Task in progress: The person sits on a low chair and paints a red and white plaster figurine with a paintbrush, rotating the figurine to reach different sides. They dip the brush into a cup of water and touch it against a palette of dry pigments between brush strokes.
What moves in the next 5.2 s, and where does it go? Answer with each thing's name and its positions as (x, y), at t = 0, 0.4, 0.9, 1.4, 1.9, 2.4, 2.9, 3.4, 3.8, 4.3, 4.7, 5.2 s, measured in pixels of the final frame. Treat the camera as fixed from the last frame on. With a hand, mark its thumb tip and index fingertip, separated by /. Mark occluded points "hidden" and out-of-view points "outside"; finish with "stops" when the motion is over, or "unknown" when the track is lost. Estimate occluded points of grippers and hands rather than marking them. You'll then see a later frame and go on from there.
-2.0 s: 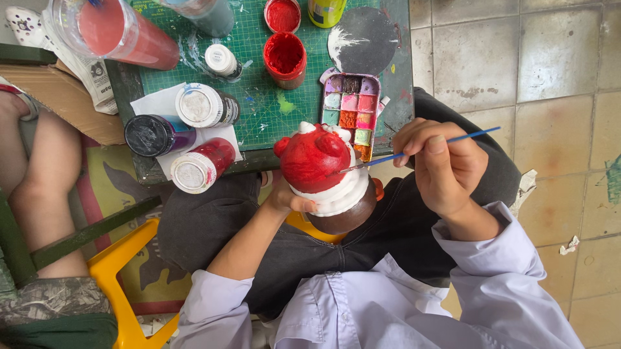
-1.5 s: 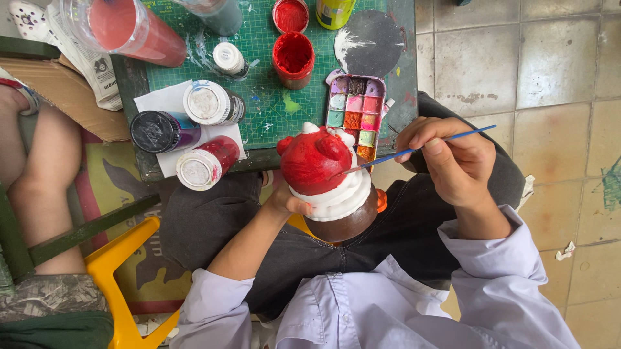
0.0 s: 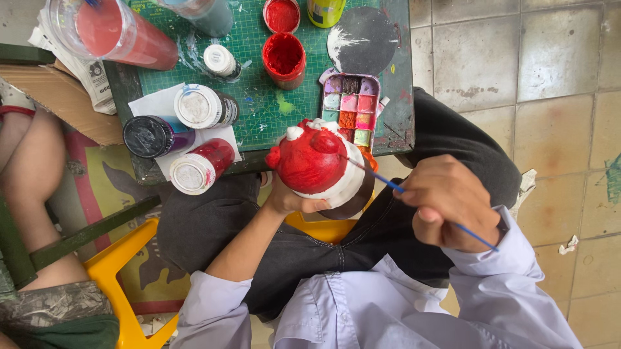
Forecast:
red and white plaster figurine: (318, 167) (317, 157) (312, 148) (308, 148) (305, 149) (306, 151) (312, 157) (311, 156) (308, 157) stops
thin blue paintbrush: (419, 202) (395, 234) (370, 237) (384, 226) (398, 222) (410, 215) (415, 223) (414, 193) (407, 189) (419, 204) (411, 224) (423, 218)
left hand: (325, 206)/(308, 131) (343, 193)/(315, 133) (349, 175)/(293, 127) (348, 169)/(278, 136) (347, 171)/(274, 141) (345, 172)/(289, 130) (341, 171)/(300, 137) (338, 165)/(302, 140) (345, 174)/(297, 139) (345, 174)/(298, 138) (344, 168)/(299, 137) (328, 168)/(294, 138)
right hand: (420, 200)/(413, 191) (388, 240)/(387, 219) (363, 244)/(369, 222) (380, 230)/(380, 220) (390, 222)/(386, 209) (401, 217)/(395, 205) (415, 228)/(406, 211) (414, 191)/(417, 177) (410, 187)/(417, 176) (409, 200)/(412, 189) (396, 225)/(399, 212) (411, 214)/(411, 211)

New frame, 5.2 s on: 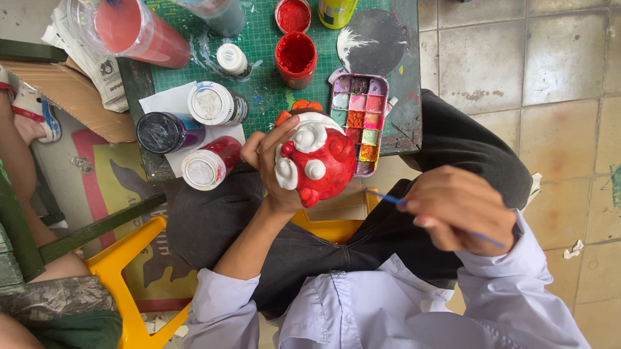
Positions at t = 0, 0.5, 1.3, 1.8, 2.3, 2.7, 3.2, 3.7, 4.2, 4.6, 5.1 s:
red and white plaster figurine: (314, 156) (332, 183) (299, 171) (305, 178) (318, 191) (318, 192) (325, 190) (326, 190) (325, 192) (326, 188) (325, 186)
thin blue paintbrush: (432, 215) (447, 205) (378, 124) (357, 125) (386, 119) (457, 213) (448, 193) (450, 192) (440, 190) (439, 206) (425, 235)
left hand: (336, 167)/(304, 136) (340, 223)/(336, 154) (268, 194)/(301, 127) (269, 167)/(306, 124) (282, 187)/(319, 138) (299, 207)/(321, 143) (305, 217)/(326, 150) (305, 222)/(327, 154) (305, 225)/(328, 155) (306, 223)/(331, 152) (309, 221)/(335, 150)
right hand: (420, 211)/(420, 208) (458, 216)/(434, 198) (369, 127)/(379, 124) (358, 130)/(369, 124) (379, 117)/(389, 118) (486, 226)/(454, 204) (454, 198)/(438, 185) (457, 194)/(439, 183) (438, 192)/(426, 180) (443, 215)/(425, 200) (430, 242)/(414, 221)

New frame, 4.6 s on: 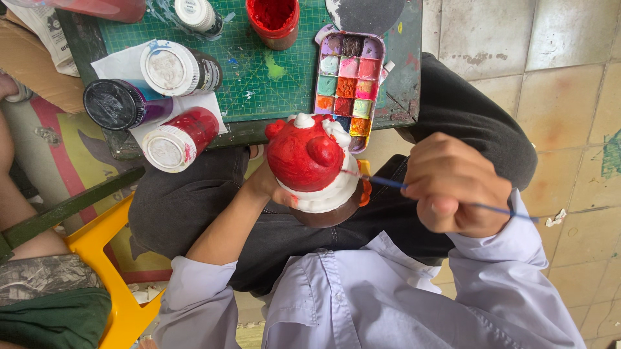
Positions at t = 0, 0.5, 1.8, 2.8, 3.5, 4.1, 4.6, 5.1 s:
red and white plaster figurine: (312, 168) (311, 166) (317, 156) (311, 161) (318, 160) (307, 178) (297, 161) (260, 180)
thin blue paintbrush: (439, 195) (420, 227) (398, 248) (435, 188) (434, 180) (429, 224) (448, 187) (397, 245)
left hand: (291, 206)/(319, 127) (294, 204)/(322, 124) (311, 200)/(318, 115) (298, 200)/(310, 116) (297, 195)/(316, 110) (278, 178)/(334, 122) (268, 171)/(317, 106) (224, 108)/(243, 154)
right hand: (444, 207)/(422, 186) (426, 237)/(409, 209) (393, 264)/(392, 226) (440, 192)/(420, 181) (441, 184)/(422, 169) (442, 256)/(415, 212) (490, 207)/(450, 181) (423, 268)/(399, 231)

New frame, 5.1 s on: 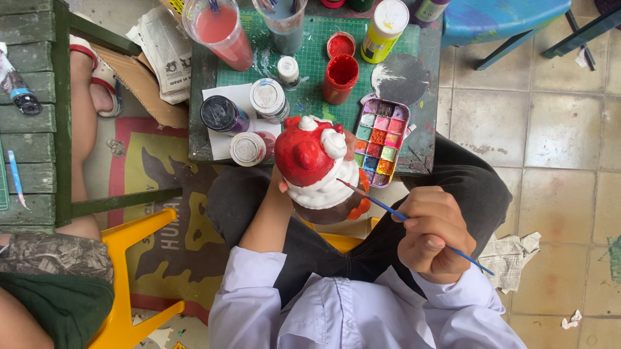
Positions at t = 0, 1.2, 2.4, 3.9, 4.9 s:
red and white plaster figurine: (317, 168) (353, 144) (337, 131) (321, 129) (334, 124)
thin blue paintbrush: (415, 226) (481, 118) (431, 169) (457, 128) (458, 112)
left hand: (301, 120)/(320, 137) (364, 168)/(336, 112) (360, 153)/(318, 111) (350, 142)/(299, 116) (353, 141)/(310, 112)
right hand: (434, 239)/(417, 220) (512, 121)/(486, 124) (435, 167)/(423, 164) (465, 117)/(448, 130) (464, 104)/(453, 108)

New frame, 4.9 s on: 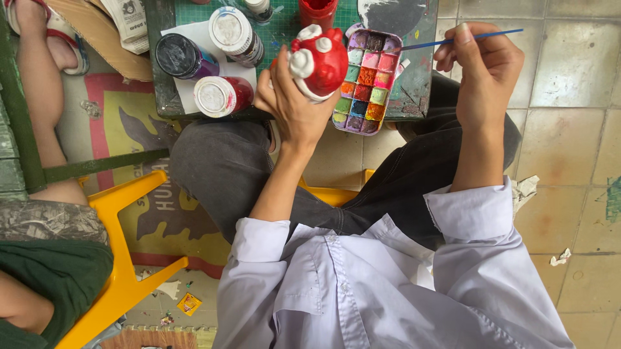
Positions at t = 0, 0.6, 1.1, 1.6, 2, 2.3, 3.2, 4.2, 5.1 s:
red and white plaster figurine: (316, 64) (319, 83) (307, 85) (298, 126) (291, 157) (301, 125) (313, 128) (316, 138) (324, 100)
thin blue paintbrush: (456, 40) (461, 34) (460, 35) (458, 35) (458, 35) (456, 127) (421, 146) (422, 150) (385, 142)
left hand: (339, 84)/(287, 51) (333, 94)/(316, 74) (332, 117)/(284, 56) (276, 147)/(312, 69) (254, 176)/(318, 133) (271, 156)/(288, 77) (275, 144)/(329, 106) (295, 165)/(325, 100) (322, 125)/(322, 74)
right hand: (464, 29)/(451, 36) (475, 23)/(461, 28) (484, 19)/(459, 32) (482, 18)/(458, 31) (484, 21)/(458, 37) (489, 132)/(462, 124) (427, 155)/(415, 141) (429, 153)/(418, 142) (374, 145)/(381, 134)

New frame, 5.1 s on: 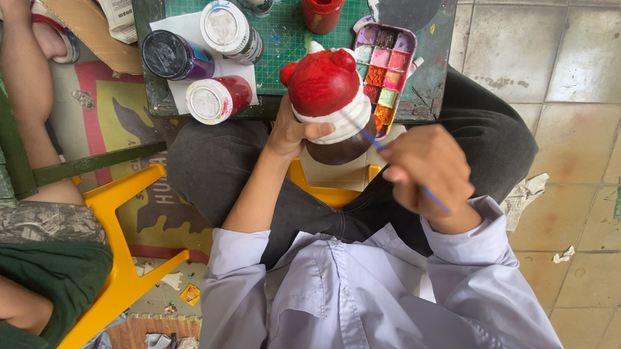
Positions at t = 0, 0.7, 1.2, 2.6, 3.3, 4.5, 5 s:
red and white plaster figurine: (328, 102) (321, 89) (315, 86) (307, 76) (300, 70) (301, 75) (301, 75)
thin blue paintbrush: (396, 161) (387, 122) (363, 135) (370, 116) (385, 107) (424, 72) hidden
left hand: (326, 131)/(327, 72) (337, 108)/(318, 64) (339, 103)/(311, 55) (343, 95)/(277, 55) (341, 90)/(269, 54) (311, 140)/(300, 118) (295, 42)/(267, 29)
right hand: (384, 165)/(392, 151) (378, 115)/(382, 114) (358, 131)/(364, 126) (362, 108)/(365, 109) (384, 98)/(381, 102) (450, 54)/(437, 56) unknown

